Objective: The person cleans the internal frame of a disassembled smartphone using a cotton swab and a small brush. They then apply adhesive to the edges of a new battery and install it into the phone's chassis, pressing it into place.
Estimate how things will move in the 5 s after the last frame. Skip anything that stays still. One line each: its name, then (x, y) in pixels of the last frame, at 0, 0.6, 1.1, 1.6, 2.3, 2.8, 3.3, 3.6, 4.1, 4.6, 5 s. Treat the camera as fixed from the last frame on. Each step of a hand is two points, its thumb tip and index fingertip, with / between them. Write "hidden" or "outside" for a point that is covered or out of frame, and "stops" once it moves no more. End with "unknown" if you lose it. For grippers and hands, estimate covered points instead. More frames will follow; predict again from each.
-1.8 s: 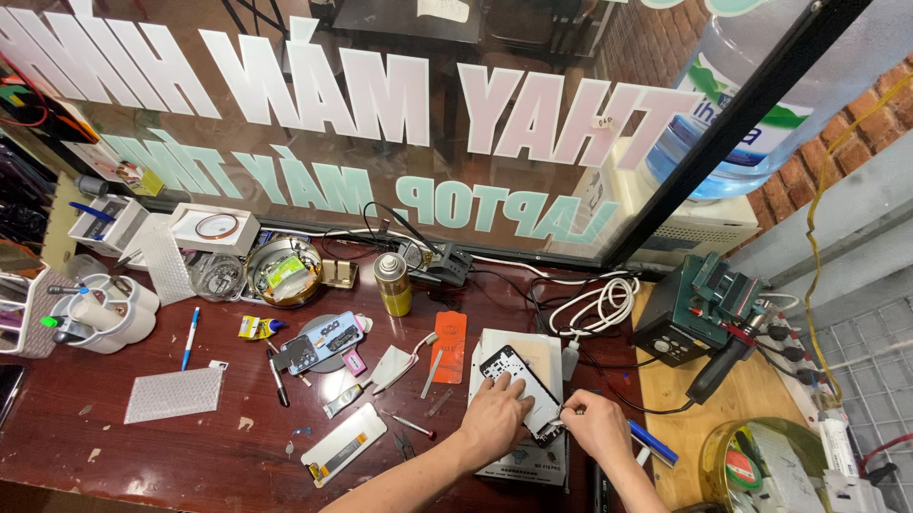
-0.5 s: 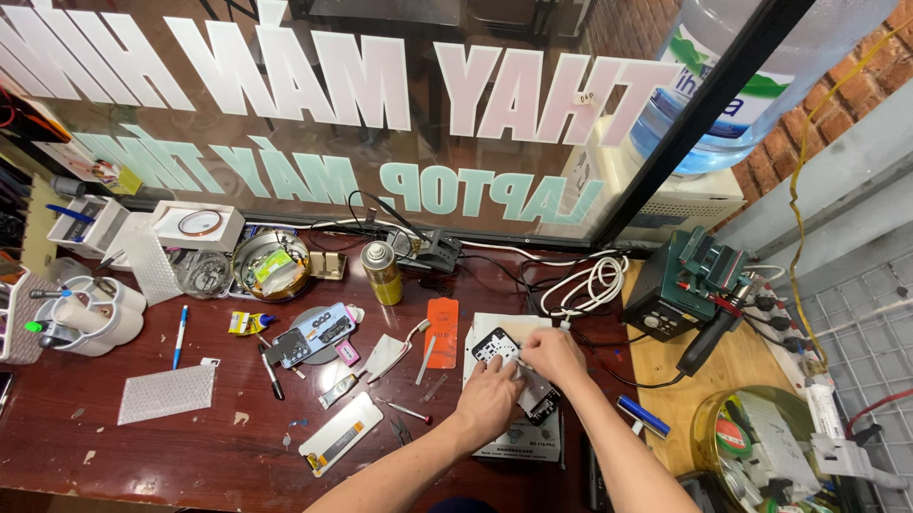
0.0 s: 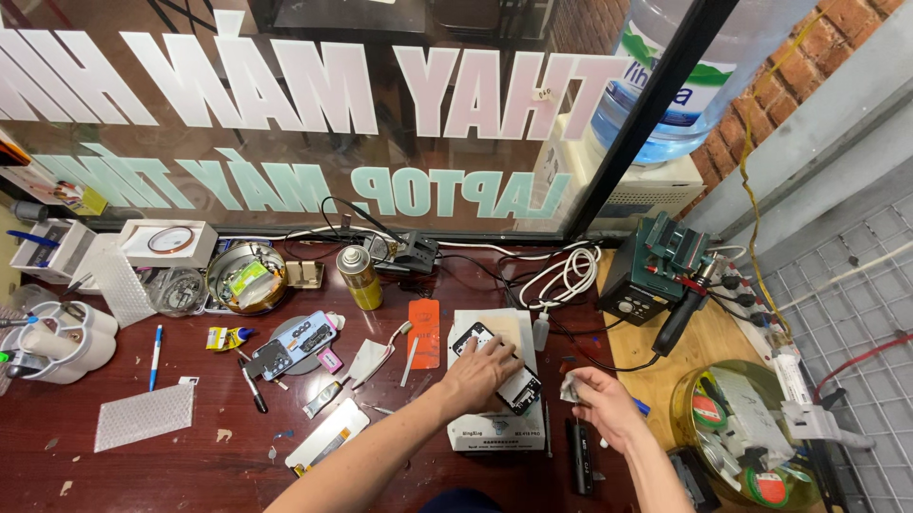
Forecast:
small crumpled gray cleaning cloth: (571, 389) (599, 415) (551, 403) (561, 390) (365, 329) hidden hidden hidden (511, 303) (519, 357) (511, 344)
left hand: (498, 412)/(524, 359) (512, 396)/(513, 352) (509, 386)/(484, 359) (517, 398)/(490, 364) (359, 323)/(367, 319) (330, 343)/(338, 342) (341, 346)/(347, 345) (354, 349)/(360, 349) (464, 382)/(460, 363) (504, 405)/(497, 385) (496, 397)/(495, 383)
right hand: (574, 383)/(568, 379) (614, 403)/(602, 399) (544, 390)/(540, 390) (557, 378)/(558, 373) (363, 322)/(359, 313) (330, 252)/(329, 251) (335, 258)/(324, 251) (337, 252)/(329, 246) (510, 298)/(510, 292) (523, 349)/(526, 348) (515, 343)/(517, 340)

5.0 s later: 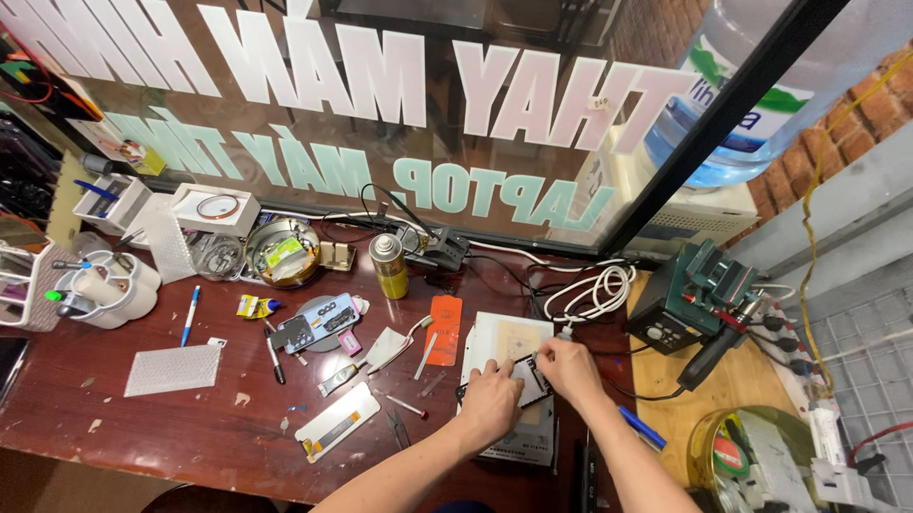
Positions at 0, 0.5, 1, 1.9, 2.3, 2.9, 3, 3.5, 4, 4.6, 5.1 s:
black and silver phone frame: (508, 388) (508, 386) (509, 386) (510, 388) (511, 387) (512, 387) (512, 391) (528, 383) (524, 391) stops
small crumpled gray cleaning cloth: (536, 358) (547, 357) (558, 356) (556, 392) (544, 366) (588, 425) (591, 430) (604, 419) (544, 354) (538, 364) (525, 354)
left hand: (513, 410)/(515, 395) (514, 413)/(512, 399) (515, 413)/(512, 400) (516, 412)/(517, 397) (519, 415)/(517, 401) (514, 414)/(528, 361) (507, 394)/(527, 353) (513, 381)/(511, 380) (512, 401)/(502, 371) (524, 441)/(515, 397) (521, 443)/(511, 399)
right hand: (541, 358)/(543, 355) (536, 352)/(536, 351) (554, 360)/(556, 357) (558, 389)/(561, 389) (548, 367)/(552, 368) (593, 421)/(589, 424) (595, 424)/(592, 426) (614, 414)/(606, 411) (545, 349)/(545, 342) (540, 366)/(541, 365) (532, 351)/(531, 351)

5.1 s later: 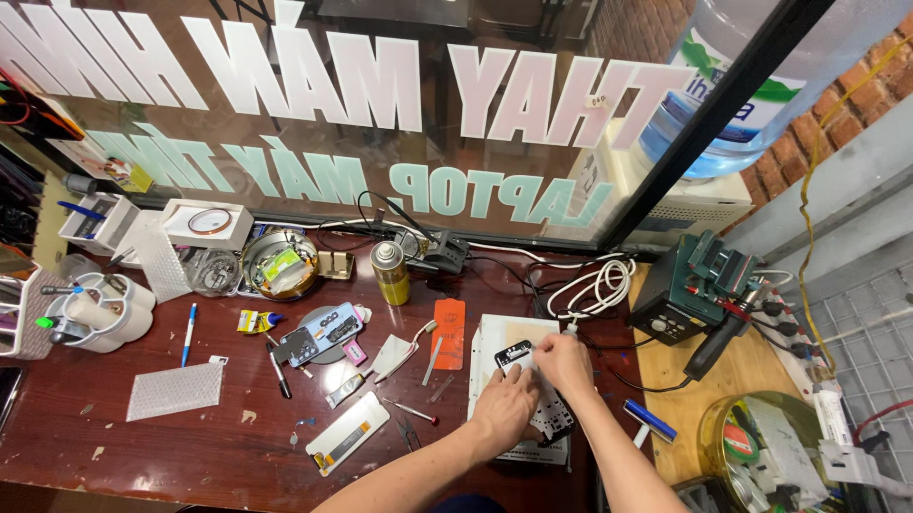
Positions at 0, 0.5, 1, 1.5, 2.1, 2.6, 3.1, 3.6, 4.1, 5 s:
small crumpled gray cleaning cloth: (534, 353) (544, 368) (555, 384) (552, 376) (549, 366) (574, 430) (573, 438) hidden hidden (400, 396)
left hand: (537, 443)/(524, 399) (542, 441)/(532, 393) (540, 441)/(534, 391) (543, 441)/(534, 393) (541, 442)/(529, 398) (540, 446)/(528, 394) (538, 447)/(525, 394) (543, 445)/(542, 380) (547, 446)/(524, 356) (409, 390)/(404, 391)
right hand: (540, 350)/(539, 350) (534, 341)/(535, 341) (558, 379)/(559, 379) (565, 394)/(568, 393) (551, 368)/(552, 367) (578, 424)/(579, 426) (580, 433)/(581, 433) (558, 412)/(557, 407) (535, 367)/(529, 364) (518, 378)/(513, 364)

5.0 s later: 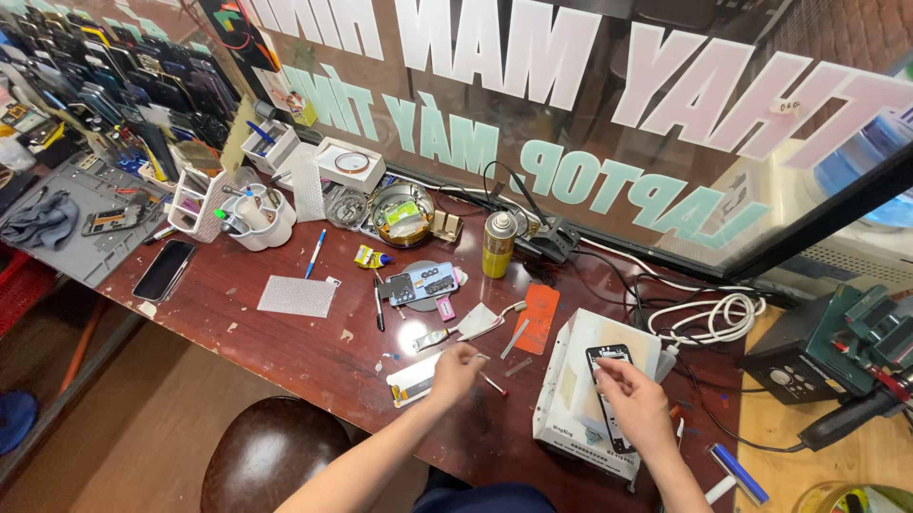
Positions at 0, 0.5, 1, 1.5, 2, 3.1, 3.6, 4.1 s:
black and silver phone frame: (616, 398) (600, 391) (595, 389) (596, 387) (615, 383) (526, 366) (504, 360) (505, 356)
pink and white toothbrush: (495, 322) (495, 322) (485, 310) (641, 372) (619, 396) (607, 326) (605, 337) (552, 333)
left hand: (483, 357)/(478, 357) (480, 339)/(469, 331) (473, 323)/(467, 318) (575, 400)/(578, 383) (575, 404)/(575, 402) (512, 302)/(568, 344) (499, 300)/(549, 344) (496, 295)/(544, 341)
right hand: (598, 376)/(595, 362) (607, 390)/(608, 377) (628, 416)/(631, 405) (612, 373)/(608, 369) (601, 416)/(643, 385) (604, 347)/(610, 323) (595, 356)/(594, 328) (566, 350)/(560, 323)

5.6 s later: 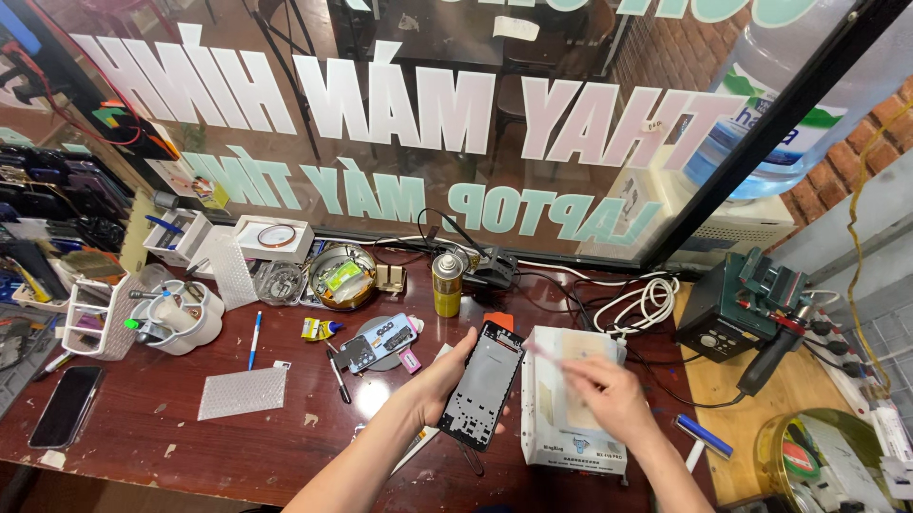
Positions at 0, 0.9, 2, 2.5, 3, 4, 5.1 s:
black and silver phone frame: (482, 385) (471, 360) (482, 363) (478, 350) (459, 321) (463, 321) (471, 337)
pink and white toothbrush: (562, 363) (517, 410) (543, 370) (587, 332) (538, 375) (533, 361) (543, 360)
left hand: (474, 328)/(512, 372) (453, 308)/(498, 337) (470, 308)/(511, 344) (452, 301)/(501, 331) (413, 293)/(474, 300) (414, 297)/(471, 300) (430, 300)/(484, 312)
right hand: (572, 373)/(564, 360) (536, 400)/(531, 396) (563, 369)/(558, 365) (590, 347)/(590, 341) (558, 379)/(553, 371) (535, 373)/(533, 369) (553, 369)/(551, 360)

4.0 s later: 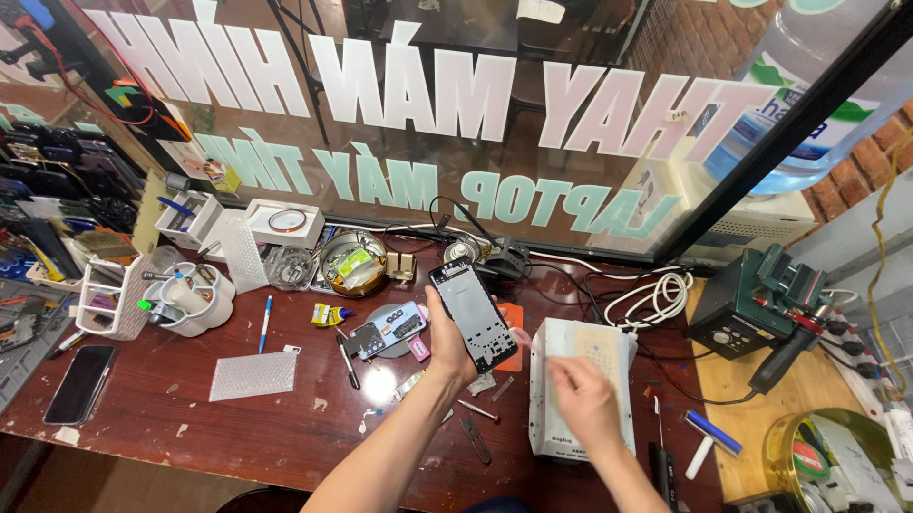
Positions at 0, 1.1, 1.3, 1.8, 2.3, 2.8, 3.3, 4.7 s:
black and silver phone frame: (475, 315) (483, 332) (496, 345) (503, 364) (490, 341) (504, 331) (505, 388) (508, 377)
pink and white toothbrush: (545, 358) (556, 357) (546, 366) (561, 343) (585, 346) (577, 365) (584, 339) (570, 343)
left hand: (427, 289)/(484, 294) (442, 292)/(497, 306) (464, 296)/(517, 316) (483, 311)/(531, 345) (446, 303)/(503, 318) (444, 308)/(495, 303) (503, 374)/(523, 378) (506, 378)/(516, 362)
right hand: (547, 370)/(545, 365) (566, 366)/(564, 357) (573, 361)/(570, 352) (577, 345)/(577, 335) (573, 361)/(562, 361) (542, 373)/(542, 373) (567, 359)/(561, 348) (587, 361)/(579, 345)

